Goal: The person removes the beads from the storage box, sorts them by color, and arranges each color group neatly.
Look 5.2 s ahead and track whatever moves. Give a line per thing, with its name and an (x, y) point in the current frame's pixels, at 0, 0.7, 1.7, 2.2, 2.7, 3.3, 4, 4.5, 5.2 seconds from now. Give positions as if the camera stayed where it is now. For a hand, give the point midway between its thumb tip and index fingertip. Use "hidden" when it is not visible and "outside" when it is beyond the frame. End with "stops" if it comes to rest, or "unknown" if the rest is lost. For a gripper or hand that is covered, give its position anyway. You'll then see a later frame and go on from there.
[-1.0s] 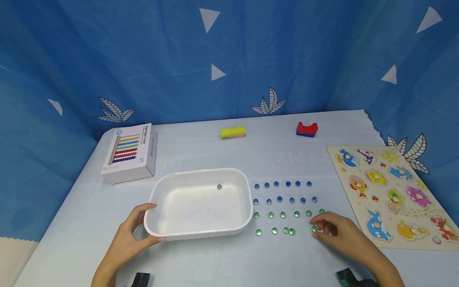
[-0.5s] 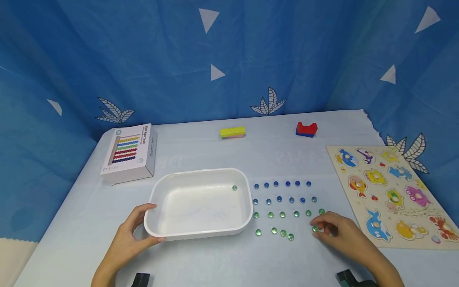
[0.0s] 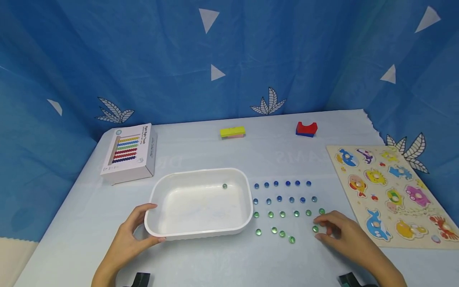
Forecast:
green glass bead: (292, 240) (293, 239) (302, 231) hidden hidden hidden (303, 233) stops
right hand: (315, 232) (290, 244) (300, 233) (283, 235) (286, 235) (287, 236) (300, 234) stops

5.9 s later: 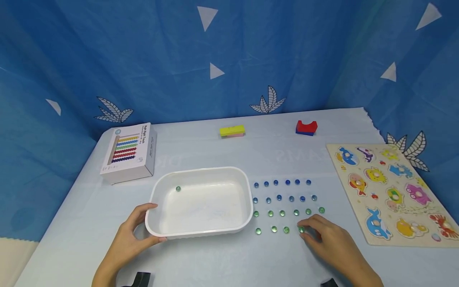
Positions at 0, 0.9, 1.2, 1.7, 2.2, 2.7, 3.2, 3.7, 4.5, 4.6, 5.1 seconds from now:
green glass bead: (178, 189) (178, 189) (178, 189) (176, 196) (173, 204) (169, 213) (312, 199) (330, 226) stops
right hand: (301, 234) (214, 177) (178, 192) (171, 199) (165, 210) (169, 218) (312, 202) (331, 229) stops

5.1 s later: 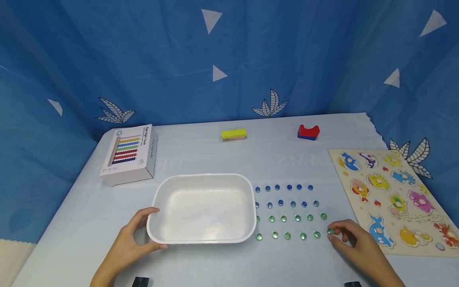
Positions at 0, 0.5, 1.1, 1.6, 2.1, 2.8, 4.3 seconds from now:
green glass bead: (331, 231) (330, 233) (332, 242) (333, 243) (332, 234) stops
left hand: (160, 229) (160, 229) (97, 198) (144, 203) (152, 207) stops
right hand: (331, 235) (330, 231) (346, 229) (332, 247) (331, 239) stops

